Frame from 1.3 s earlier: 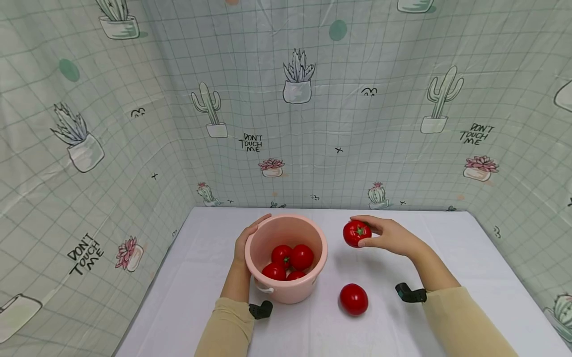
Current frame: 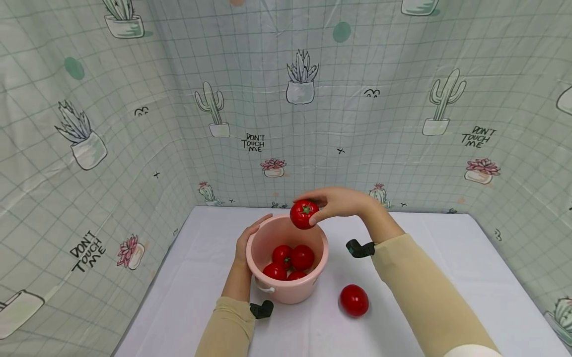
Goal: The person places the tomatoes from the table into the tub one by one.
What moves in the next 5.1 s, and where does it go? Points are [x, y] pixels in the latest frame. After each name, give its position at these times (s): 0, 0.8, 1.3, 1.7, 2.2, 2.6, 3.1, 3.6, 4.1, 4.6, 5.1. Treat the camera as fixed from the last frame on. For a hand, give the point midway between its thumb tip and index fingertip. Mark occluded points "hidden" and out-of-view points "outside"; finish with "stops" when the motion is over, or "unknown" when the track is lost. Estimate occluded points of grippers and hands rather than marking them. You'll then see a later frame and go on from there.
red tomato with green stem: [304, 213] [277, 248] [282, 255] stops
smooth red tomato: [354, 300] [354, 300] [354, 300] [354, 300] [354, 300] [354, 300] [354, 300] [354, 300] [354, 300] [351, 280] [348, 254]
right hand: [302, 212] [274, 247] [279, 240] [315, 225] [351, 272] [351, 289] [352, 291] [352, 292] [352, 293] [348, 274] [344, 249]

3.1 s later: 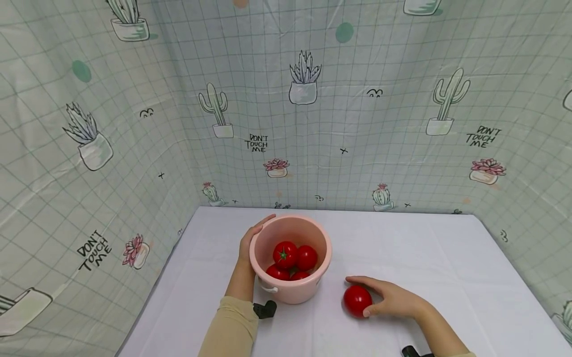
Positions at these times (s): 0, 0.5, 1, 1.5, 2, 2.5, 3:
smooth red tomato: [357, 300] [357, 300] [358, 300] [354, 280] [351, 254] [320, 230] [291, 235]
right hand: [355, 291] [355, 292] [355, 294] [351, 274] [347, 249] [317, 229] [289, 232]

